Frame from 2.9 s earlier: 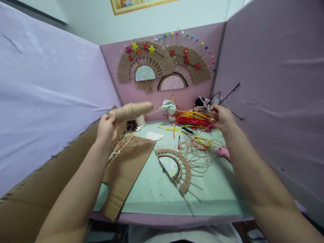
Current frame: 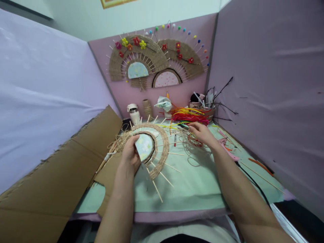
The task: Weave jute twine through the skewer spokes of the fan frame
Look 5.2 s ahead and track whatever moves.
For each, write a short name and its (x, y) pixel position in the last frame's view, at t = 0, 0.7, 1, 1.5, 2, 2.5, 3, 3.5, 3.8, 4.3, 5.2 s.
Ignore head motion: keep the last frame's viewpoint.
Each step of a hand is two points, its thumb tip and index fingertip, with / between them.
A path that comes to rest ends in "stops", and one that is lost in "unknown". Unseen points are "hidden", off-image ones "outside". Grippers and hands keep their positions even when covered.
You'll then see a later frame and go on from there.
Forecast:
half-woven fan frame with skewer spokes: (150, 148) (169, 162) (171, 161) (169, 161) (169, 166) (167, 164) (165, 163) (163, 159) (161, 156) (160, 155) (154, 148)
loose length of jute twine: (195, 148) (189, 148) (192, 154) (191, 157) (191, 158) (190, 156) (189, 152) (188, 152) (188, 155) stops
left hand: (142, 137)/(143, 136) (159, 148)/(159, 143) (162, 148)/(162, 143) (159, 146)/(160, 141) (157, 142)/(161, 137) (155, 141)/(157, 134) (154, 141)/(156, 134) (149, 138)/(151, 132) (145, 137)/(146, 131) (145, 137)/(146, 132) (136, 136)/(136, 132)
right hand: (189, 127)/(187, 125) (172, 135)/(167, 130) (173, 136)/(171, 136) (170, 141)/(166, 139) (171, 141)/(170, 144) (173, 142)/(172, 143) (177, 132)/(178, 135) (180, 129)/(177, 128) (179, 129)/(174, 136) (177, 133)/(174, 140) (176, 130)/(174, 136)

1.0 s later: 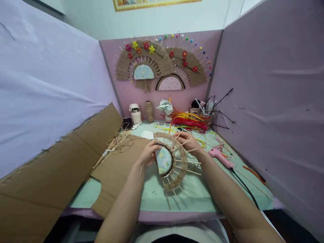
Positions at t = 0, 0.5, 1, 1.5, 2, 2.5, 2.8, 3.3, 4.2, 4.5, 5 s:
half-woven fan frame with skewer spokes: (170, 162) (168, 162) (167, 167) (166, 165) (164, 164) (161, 160) (160, 156) (159, 155) (154, 148) (155, 148) (155, 143)
loose length of jute twine: (191, 157) (189, 159) (190, 160) (189, 158) (188, 154) (187, 155) (187, 157) (187, 157) (186, 157) (187, 161) (187, 162)
left hand: (162, 148)/(162, 144) (160, 146)/(161, 142) (159, 142)/(162, 138) (156, 141)/(159, 135) (155, 141)/(158, 135) (150, 138)/(152, 132) (146, 136)/(148, 131) (147, 136)/(148, 131) (138, 135)/(138, 130) stops
right hand: (174, 138)/(172, 137) (171, 142)/(167, 140) (172, 142)/(171, 145) (174, 143)/(173, 145) (179, 134)/(179, 137) (182, 131)/(178, 130) (180, 131)/(174, 138) (178, 135)/(174, 142) (178, 132)/(174, 138) (172, 140)/(174, 144) (173, 137)/(178, 143)

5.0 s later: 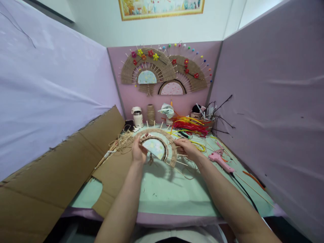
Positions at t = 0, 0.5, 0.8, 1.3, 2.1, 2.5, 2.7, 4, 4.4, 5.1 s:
half-woven fan frame with skewer spokes: (156, 146) (162, 134) (152, 138) (141, 137) (140, 137) (138, 137) (134, 137) (133, 138) (136, 137) (142, 138)
loose length of jute twine: (188, 165) (188, 163) (188, 165) (189, 168) (189, 169) (189, 169) (188, 169) (193, 155) (191, 164) (188, 170)
left hand: (140, 136)/(142, 132) (168, 145)/(171, 144) (160, 143)/(164, 137) (150, 139)/(155, 133) (144, 137)/(157, 137) (142, 137)/(153, 136) (142, 137)/(152, 135) (143, 140)/(151, 139) (144, 138)/(153, 138) (149, 138)/(154, 133)
right hand: (174, 140)/(179, 145) (179, 134)/(181, 141) (174, 138)/(175, 147) (175, 140)/(173, 142) (171, 146)/(163, 154) (171, 144)/(168, 153) (172, 142)/(171, 148) (163, 154)/(160, 154) (168, 146)/(169, 149) (170, 144)/(171, 149)

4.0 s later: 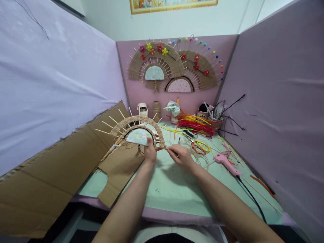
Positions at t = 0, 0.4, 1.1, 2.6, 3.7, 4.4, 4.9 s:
half-woven fan frame with skewer spokes: (139, 134) (141, 133) (147, 134) (154, 135) (152, 134) (153, 133) (147, 133)
loose length of jute twine: (198, 155) (196, 163) (192, 169) (190, 170) (189, 165) (190, 168) (189, 161)
left hand: (149, 136)/(156, 135) (149, 134)/(158, 135) (155, 134)/(160, 130) (164, 142)/(168, 142) (163, 145)/(171, 142) (157, 145)/(165, 135) (149, 144)/(156, 137)
right hand: (168, 151)/(165, 151) (173, 143)/(174, 147) (175, 142)/(176, 146) (175, 142)/(176, 146) (181, 139)/(180, 139) (173, 146)/(174, 149) (200, 130)/(199, 129)

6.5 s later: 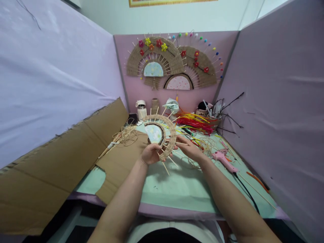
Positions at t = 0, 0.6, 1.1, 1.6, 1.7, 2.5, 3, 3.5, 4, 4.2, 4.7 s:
half-woven fan frame with skewer spokes: (158, 134) (156, 133) (161, 135) (164, 135) (164, 135) (165, 137) (166, 138) (168, 140) (168, 141) (170, 144) (172, 144)
loose length of jute twine: (199, 151) (196, 159) (196, 158) (196, 158) (196, 158) (195, 160) (195, 159) (196, 159) (198, 159) (199, 159) (202, 148)
left hand: (161, 148)/(171, 142) (160, 145)/(169, 139) (162, 151)/(174, 145) (161, 151)/(173, 140) (161, 150)/(173, 140) (158, 154)/(173, 146) (162, 151)/(173, 149) (163, 155)/(172, 149) (161, 155)/(170, 150) (161, 158)/(171, 153) (168, 158)/(174, 156)
right hand: (174, 144)/(169, 141) (183, 135)/(184, 138) (185, 134)/(184, 136) (182, 135)/(182, 138) (183, 135)/(183, 138) (193, 130)/(192, 131) (186, 133)/(185, 136) (190, 132)/(189, 133) (200, 128)/(198, 129) (191, 131)/(191, 133) (184, 133)/(182, 138)

